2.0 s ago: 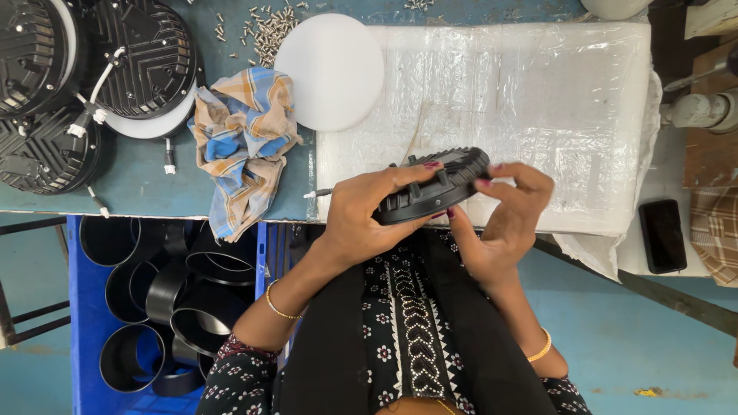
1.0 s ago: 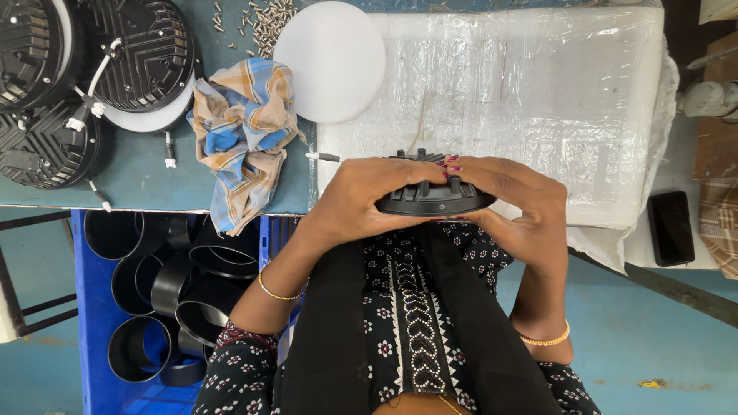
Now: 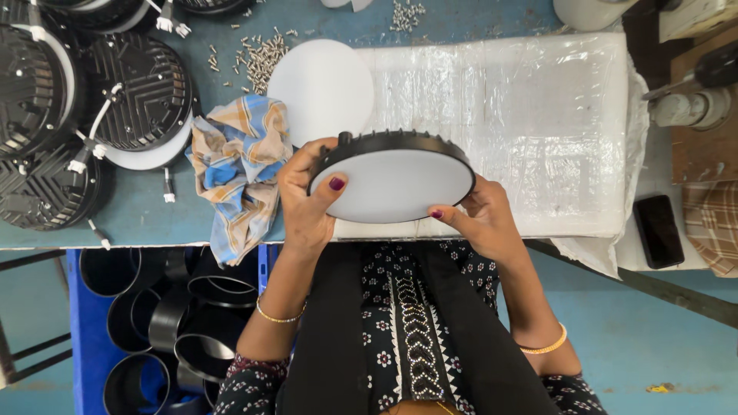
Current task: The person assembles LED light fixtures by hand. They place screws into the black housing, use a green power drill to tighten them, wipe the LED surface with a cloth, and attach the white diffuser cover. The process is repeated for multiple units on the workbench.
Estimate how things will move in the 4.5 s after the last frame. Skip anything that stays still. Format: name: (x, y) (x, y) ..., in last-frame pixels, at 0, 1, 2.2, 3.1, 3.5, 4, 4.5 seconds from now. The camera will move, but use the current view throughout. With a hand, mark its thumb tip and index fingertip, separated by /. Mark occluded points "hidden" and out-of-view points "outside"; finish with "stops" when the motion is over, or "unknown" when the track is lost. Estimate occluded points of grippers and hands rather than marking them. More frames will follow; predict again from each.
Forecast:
round black light fixture with white cover: (392, 179) (583, 214) (443, 188) (485, 130) (493, 114) (486, 113) (489, 105)
small silver screw: hidden outside (475, 194) (516, 137) (523, 120) (515, 115) (519, 109)
left hand: (335, 174)/(334, 143) (584, 270)/(589, 181) (464, 213)/(459, 159) (512, 160)/(505, 110) (522, 141)/(515, 94) (516, 140)/(509, 90) (516, 130)/(509, 85)
right hand: (433, 212)/(432, 182) outside (498, 196)/(487, 189) (529, 144)/(537, 136) (538, 118)/(536, 116) (530, 118)/(534, 112) (538, 107)/(539, 102)

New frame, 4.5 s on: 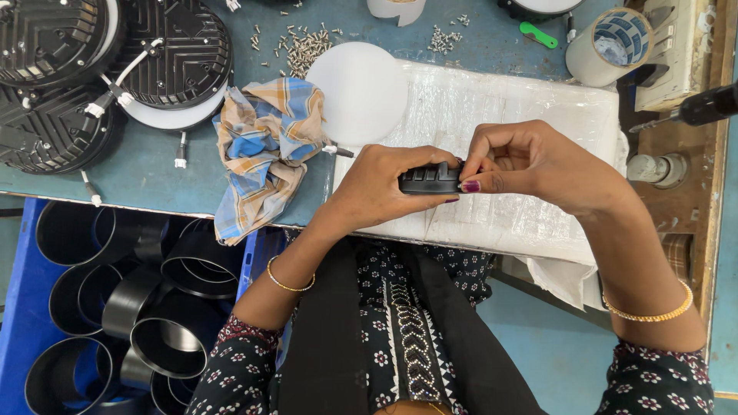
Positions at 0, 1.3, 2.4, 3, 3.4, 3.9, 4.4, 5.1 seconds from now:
round black light fixture with white cover: (438, 179) (444, 174) (464, 171) (469, 177) (471, 179) (478, 184) (473, 188) (496, 119)
green power drill: (713, 105) (713, 105) (648, 163) (630, 168) (632, 182) (637, 200) (633, 203) outside
small silver screw: (459, 186) (466, 181) (485, 175) (491, 180) (494, 183) (500, 188) (493, 191) hidden
left hand: (453, 201)/(454, 168) (458, 197)/(459, 163) (473, 193)/(477, 157) (480, 200)/(480, 166) (482, 204)/(482, 170) (489, 209)/(488, 174) (483, 211)/(483, 176) (438, 106)/(442, 79)
right hand: (471, 187)/(473, 184) (480, 179)/(477, 172) outside/(710, 147) outside/(696, 130) outside (724, 176)/(725, 177) (695, 157)/(708, 145) (633, 156)/outside

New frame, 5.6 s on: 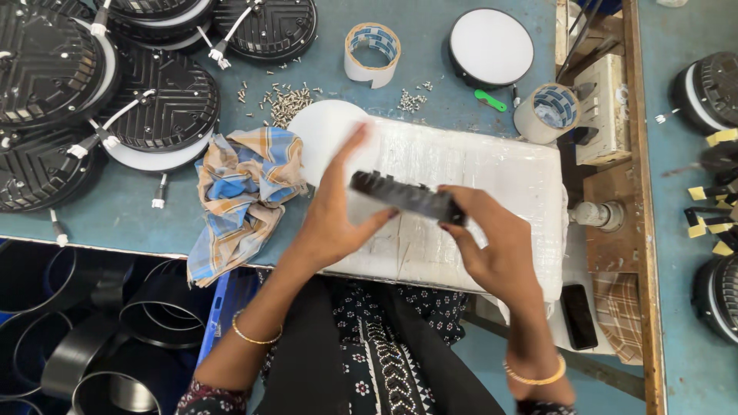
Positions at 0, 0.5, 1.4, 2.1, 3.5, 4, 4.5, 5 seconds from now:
round black light fixture with white cover: (408, 197) (407, 214) (380, 201) (390, 211) (398, 207) (403, 209) (403, 207) (401, 215)
green power drill: (633, 171) (633, 171) (633, 171) hidden (598, 139) (575, 202) (545, 191) (545, 197)
small silver screw: hidden hidden (384, 124) (403, 215) (407, 210) (413, 212) (413, 211) (411, 218)
left hand: (393, 212)/(369, 145) (408, 237)/(410, 200) (382, 224)/(377, 188) (404, 227)/(396, 197) (407, 226)/(398, 198) (412, 228)/(401, 201) (411, 228)/(401, 201) (411, 233)/(399, 208)
right hand: (443, 225)/(447, 191) (438, 93)/(433, 87) (388, 124)/(385, 122) (412, 219)/(407, 212) (650, 145)/(633, 141) (671, 175)/(628, 168) (693, 207)/(605, 177) (693, 227)/(589, 188)

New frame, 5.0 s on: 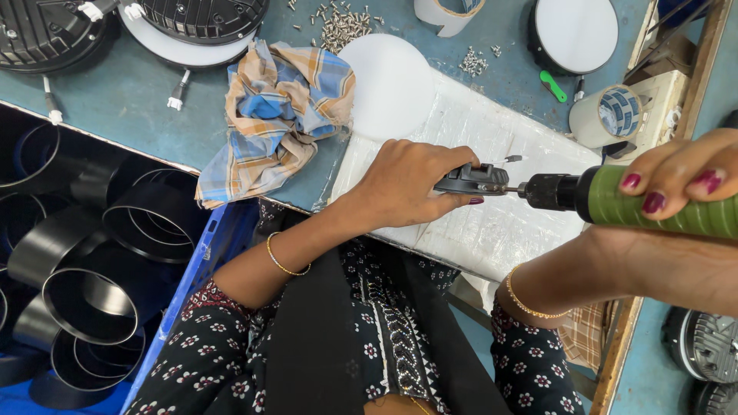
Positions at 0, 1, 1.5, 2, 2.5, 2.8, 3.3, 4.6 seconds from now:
round black light fixture with white cover: (470, 180) (480, 177) (420, 190) (445, 204) (486, 151) (584, 70) (578, 45) (526, 4)
green power drill: (628, 198) (609, 198) (646, 181) (715, 198) stops
left hand: (477, 203)/(470, 172) (487, 200)/(477, 167) (413, 176)/(413, 149) (409, 166)/(423, 161) (488, 157)/(479, 130) (566, 100)/(604, 69) (548, 93)/(591, 62) (429, 197)/(426, 197)
right hand: outside/(712, 201) outside/(690, 190) outside (512, 239)/(530, 217) (541, 230)/(526, 214) (554, 229)/(534, 218) (570, 224)/(540, 218) (544, 49)/(572, 27)

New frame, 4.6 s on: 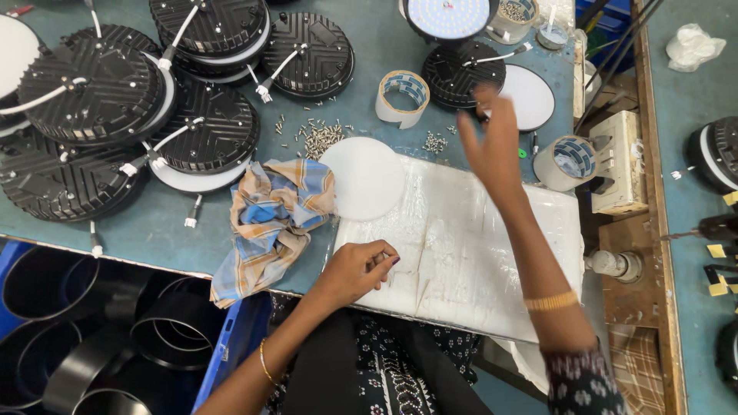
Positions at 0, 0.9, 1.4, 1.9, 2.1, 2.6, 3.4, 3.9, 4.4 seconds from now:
blue and beige checked cloth: (274, 221) (274, 221) (274, 221) (259, 205) (254, 208) (440, 253) (388, 268) (410, 243) (429, 232)
round black housing with exposed LEDs: (449, 9) (427, 39) (440, 33) (415, 257) (414, 262) (418, 281) (424, 259) (416, 258) (417, 254)
left hand: (394, 261)/(394, 262) (374, 260)/(378, 258) (372, 253)/(376, 252) (267, 236)/(250, 196) (226, 233)/(230, 210) (415, 263)/(411, 227) (377, 245)/(380, 224) stops
right hand: (466, 113)/(486, 91) (468, 22)/(490, 33) (488, 12)/(484, 31) (462, 247)/(457, 250) (467, 259)/(462, 256) (432, 271)/(431, 233) (403, 278)/(395, 255) (396, 255)/(400, 226) (435, 242)/(436, 225)

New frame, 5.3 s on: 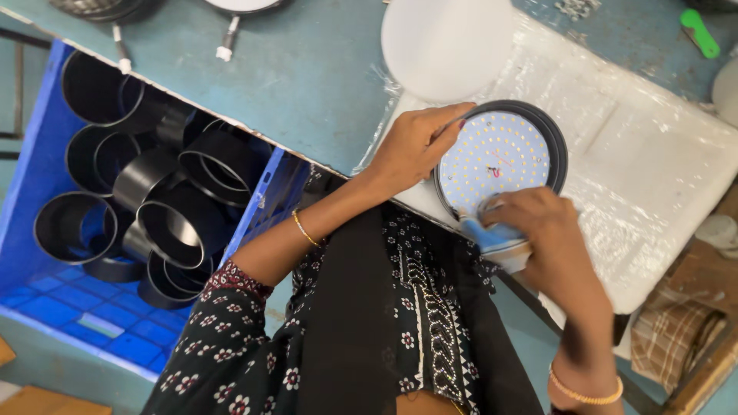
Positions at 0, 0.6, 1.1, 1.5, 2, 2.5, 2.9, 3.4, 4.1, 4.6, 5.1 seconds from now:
blue and beige checked cloth: (496, 234) (562, 148) (502, 124) (440, 182) (510, 157) (485, 174) (563, 140) (308, 75) (292, 66) (320, 45) (306, 67)
round black housing with exposed LEDs: (499, 167) (519, 168) stops
white diffuser disc: (447, 40) (447, 40) (447, 40) (447, 40) (447, 40) (447, 40) (447, 40) (447, 40) (460, 21) (574, 38) (720, 219)
left hand: (458, 129)/(468, 108) (357, 72)/(459, 72) (273, 61)/outside (310, 82)/(392, 8) (385, 168)/(484, 66) (419, 181)/(490, 84) (508, 267)/(536, 168) (302, 28)/(324, 63) (313, 31)/outside (328, 31)/outside (456, 127)/(449, 62)
right hand: (491, 243)/(485, 212) (555, 160)/(615, 142) (474, 138)/(498, 107) (425, 167)/(443, 135) (499, 126)/(512, 106) (466, 164)/(506, 137) (468, 157)/(529, 115) (429, 146)/(429, 84) (447, 58)/outside (661, 45)/outside (718, 263)/outside

